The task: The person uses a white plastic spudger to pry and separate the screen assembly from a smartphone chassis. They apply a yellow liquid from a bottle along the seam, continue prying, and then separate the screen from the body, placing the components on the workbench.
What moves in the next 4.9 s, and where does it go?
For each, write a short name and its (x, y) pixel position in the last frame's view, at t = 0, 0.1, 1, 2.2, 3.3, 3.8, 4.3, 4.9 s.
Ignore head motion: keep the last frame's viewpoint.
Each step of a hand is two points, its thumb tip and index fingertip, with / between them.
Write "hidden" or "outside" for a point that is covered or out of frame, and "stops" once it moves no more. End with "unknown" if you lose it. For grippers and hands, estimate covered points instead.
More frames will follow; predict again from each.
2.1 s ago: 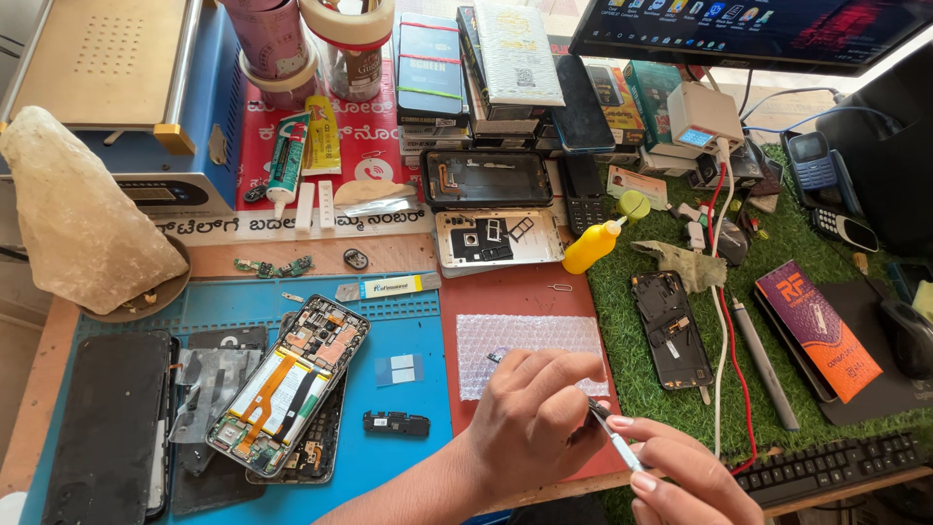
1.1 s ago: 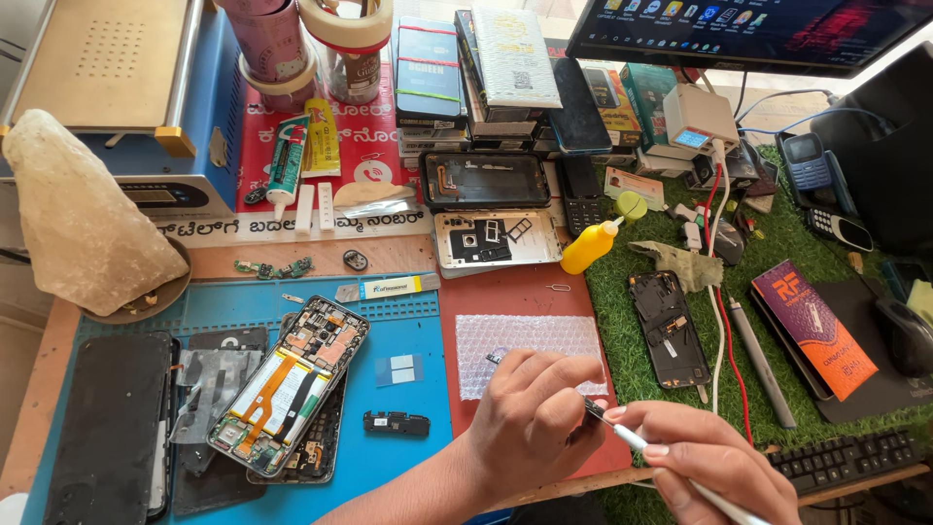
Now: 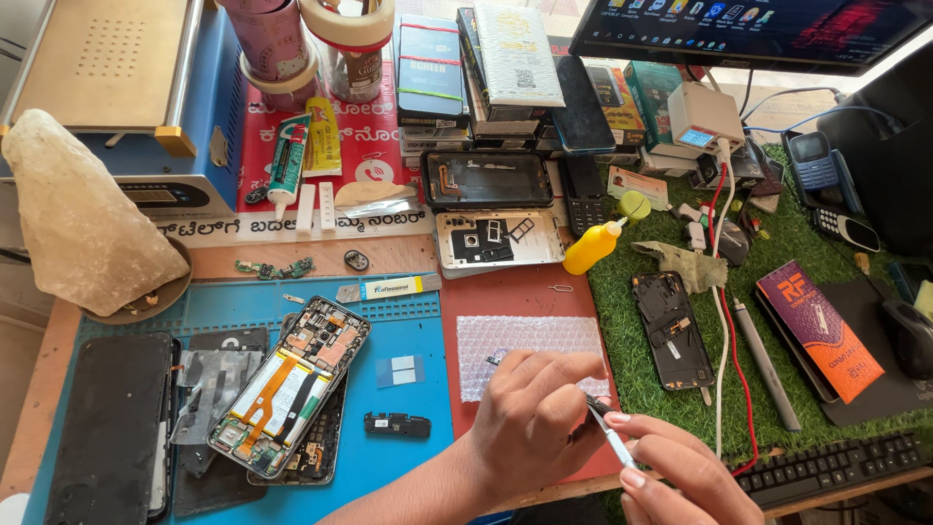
white pen-shaped prying tool: (624, 455) (623, 454) (698, 467) (737, 427) (637, 439) (621, 429) (615, 423) (683, 468)
black smartphone: (595, 408) (595, 408) (588, 403) (598, 412) (592, 387) (590, 381) (587, 375) (591, 383)
left hand: (613, 409)/(573, 402) (610, 409)/(573, 402) (604, 405)/(571, 388) (598, 416)/(580, 402) (606, 396)/(570, 384) (606, 394)/(568, 373) (609, 390)/(568, 369) (602, 392)/(570, 380)
right hand: (616, 486)/(627, 468) (614, 483)/(626, 463) (655, 444)/(653, 436) (691, 428)/(663, 413) (630, 463)/(649, 445) (609, 448)/(620, 438) (600, 435)/(611, 427) (628, 427)/(628, 411)

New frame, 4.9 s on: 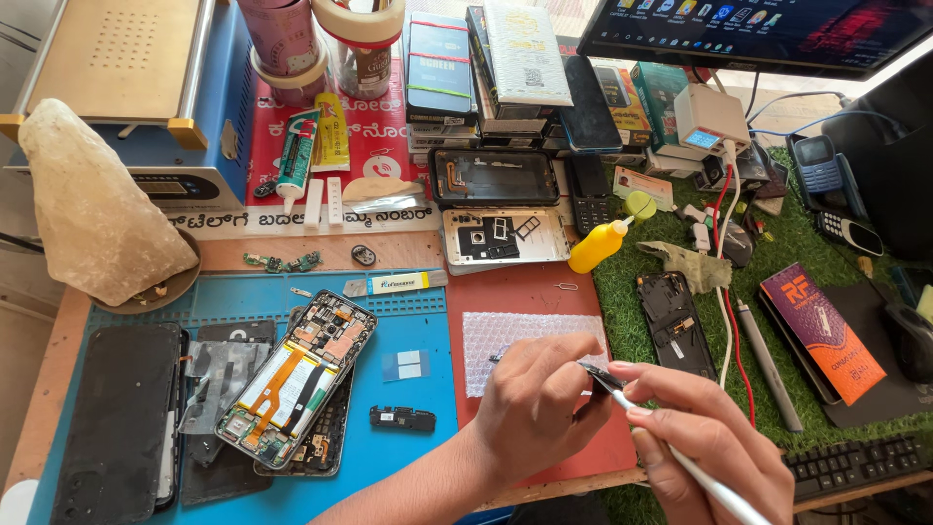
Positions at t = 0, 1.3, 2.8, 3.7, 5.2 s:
white pen-shaped prying tool: (691, 467) (746, 425) (690, 463) (729, 380) (635, 464)
black smartphone: (599, 382) (600, 394) (594, 385) (601, 389) (577, 359)
left hand: (609, 392)/(578, 378) (605, 395)/(575, 388) (611, 396)/(573, 379) (606, 393)/(573, 382) (604, 376)/(559, 347)
right hand: (636, 425)/(636, 409) (677, 415)/(658, 408) (651, 446)/(652, 425) (688, 386)/(664, 381) (593, 421)/(600, 402)

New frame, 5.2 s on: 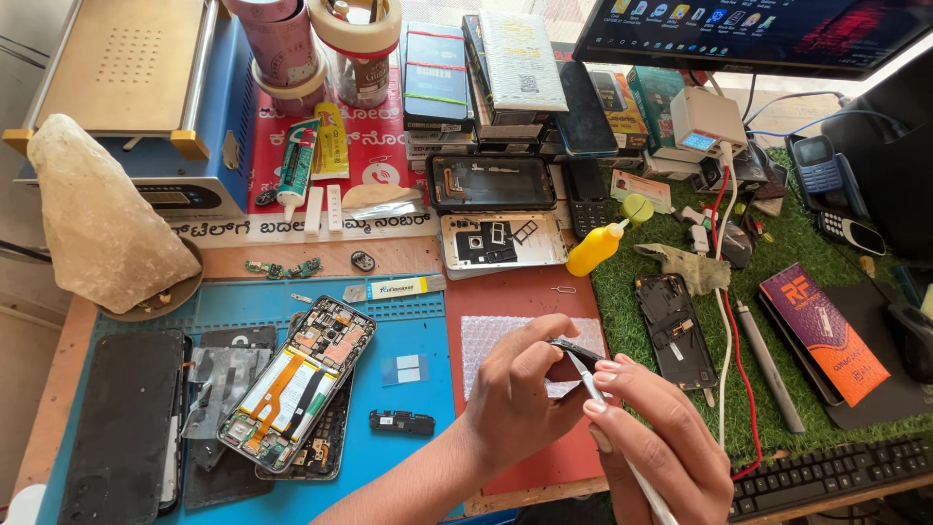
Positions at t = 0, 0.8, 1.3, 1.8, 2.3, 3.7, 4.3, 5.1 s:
white pen-shaped prying tool: (630, 464) (704, 420) (720, 397) (733, 413) (702, 463) (606, 408) (686, 449) (720, 382)
black smartphone: (573, 360) (579, 373) (585, 382) (591, 388) (595, 388) (579, 363) (576, 370) (590, 376)
left hand: (600, 377)/(553, 349) (603, 389)/(562, 368) (605, 394)/(561, 376) (605, 394)/(568, 377) (607, 397)/(569, 377) (602, 377)/(560, 351) (606, 380)/(564, 358) (610, 392)/(568, 365)
right hand: (589, 421)/(594, 403) (637, 403)/(624, 394) (650, 393)/(635, 387) (665, 407)/(646, 395) (659, 441)/(652, 419) (594, 423)/(593, 401) (621, 416)/(614, 393) (658, 381)/(632, 375)

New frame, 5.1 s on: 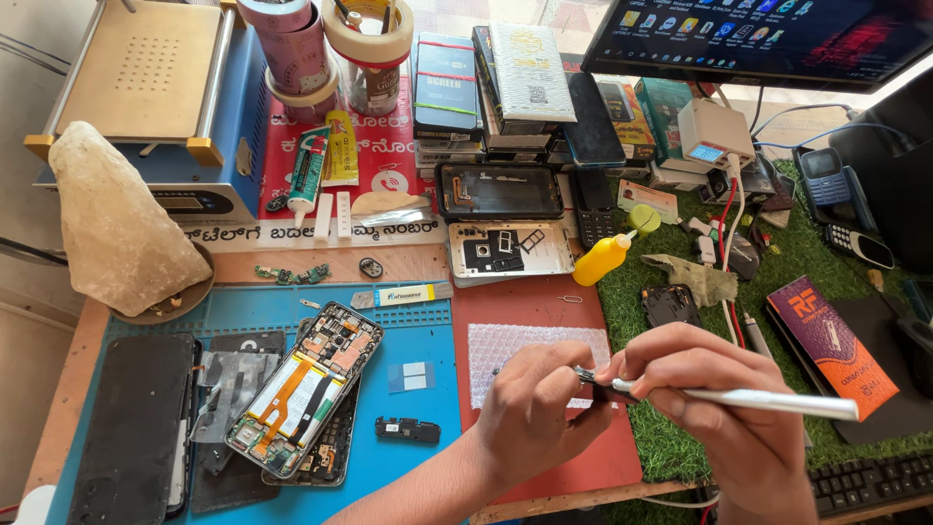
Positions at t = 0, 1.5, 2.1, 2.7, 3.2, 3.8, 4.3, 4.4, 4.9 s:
white pen-shaped prying tool: (729, 397) (639, 465) (693, 443) (724, 408) (736, 427) (745, 435) (746, 438) (746, 441) (748, 446)
black smartphone: (598, 386) (581, 368) (575, 373) (589, 385) (596, 397) (602, 412) stops
left hand: (617, 403)/(576, 376) (610, 382)/(563, 360) (612, 380)/(561, 360) (614, 399)/(572, 376) (617, 408)/(575, 389) (621, 422)/(580, 400) (620, 424)/(580, 405) stops
right hand: (666, 394)/(641, 387) (604, 426)/(600, 406) (630, 420)/(615, 401) (665, 404)/(637, 395) (676, 423)/(654, 413) (684, 428)/(659, 422) (677, 438)/(659, 426) stops

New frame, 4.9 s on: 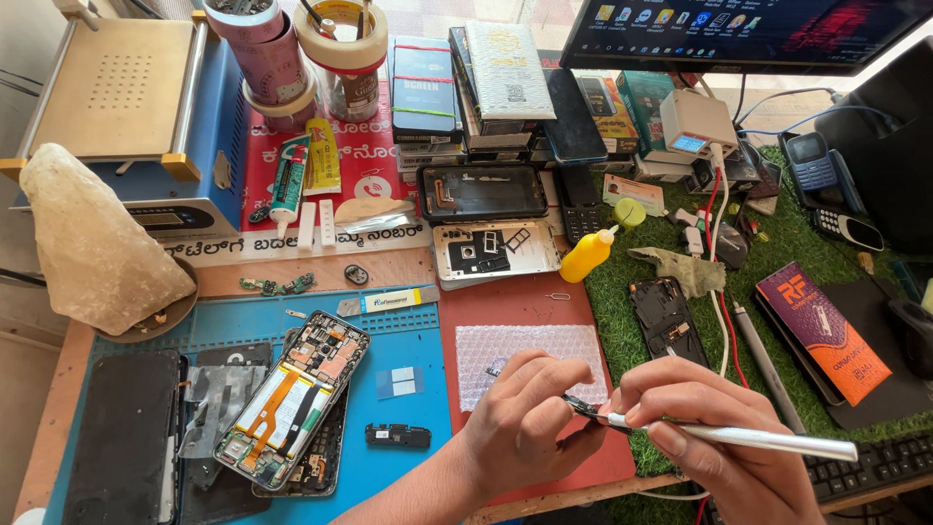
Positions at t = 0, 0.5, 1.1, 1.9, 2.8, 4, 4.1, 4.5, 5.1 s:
white pen-shaped prying tool: (726, 435) (728, 445) (722, 473) (617, 444) (724, 451) (688, 394) (687, 393) (691, 404) (704, 404)
black smartphone: (586, 414) (584, 410) (586, 410) (583, 401) (585, 411) (574, 386) stops
left hand: (607, 421)/(561, 408) (606, 417)/(565, 398) (608, 421)/(566, 398) (613, 411)/(561, 386) (607, 417)/(565, 398) (596, 396)/(556, 380) (597, 395)/(553, 381) (595, 397)/(553, 384) (599, 402)/(547, 363)
right hand: (660, 434)/(641, 423) (658, 436)/(639, 423) (672, 453)/(660, 438) (610, 466)/(612, 451) (647, 437)/(641, 428) (619, 400)/(609, 397) (620, 400)/(610, 397) (631, 410)/(623, 405) (647, 414)/(641, 406)

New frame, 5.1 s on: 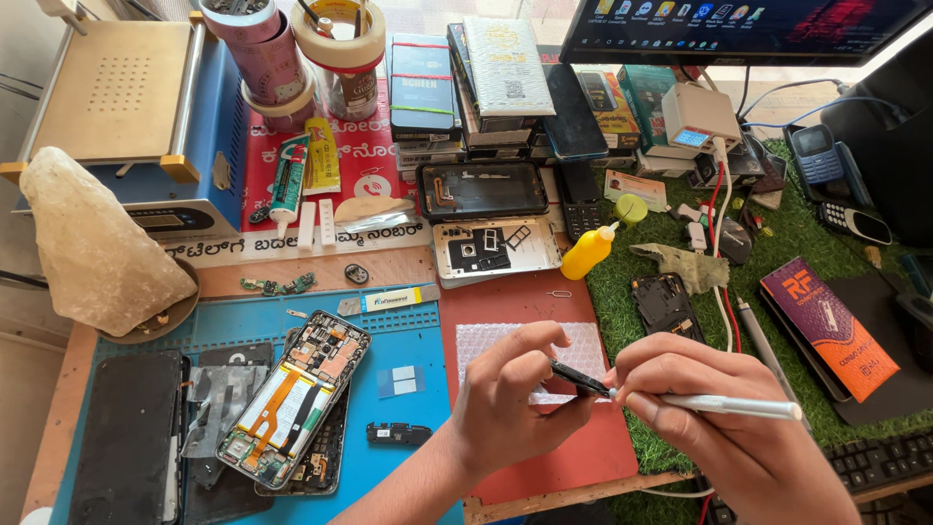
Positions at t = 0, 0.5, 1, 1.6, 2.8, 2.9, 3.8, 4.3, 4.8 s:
white pen-shaped prying tool: (703, 403) (709, 395) (688, 348) (646, 298) (636, 303) (633, 318) (626, 287) (611, 268) (621, 277)
black smartphone: (569, 382) (562, 374) (539, 352) (526, 350) (526, 343) (525, 341) (534, 350) (540, 352) (526, 340)
left hand: (599, 400)/(545, 361) (603, 427)/(537, 355) (565, 352)/(509, 316) (533, 316)/(492, 295) (553, 335)/(545, 294) (550, 331)/(541, 293) (568, 345)/(545, 308) (575, 351)/(555, 309) (551, 331)/(546, 284)
right hand: (645, 412)/(639, 404) (646, 394)/(630, 393) (629, 350)/(612, 347) (582, 311)/(575, 313) (583, 318)/(574, 278) (640, 318)/(597, 269) (604, 274)/(596, 294) (588, 262)/(593, 291) (570, 280)/(563, 283)

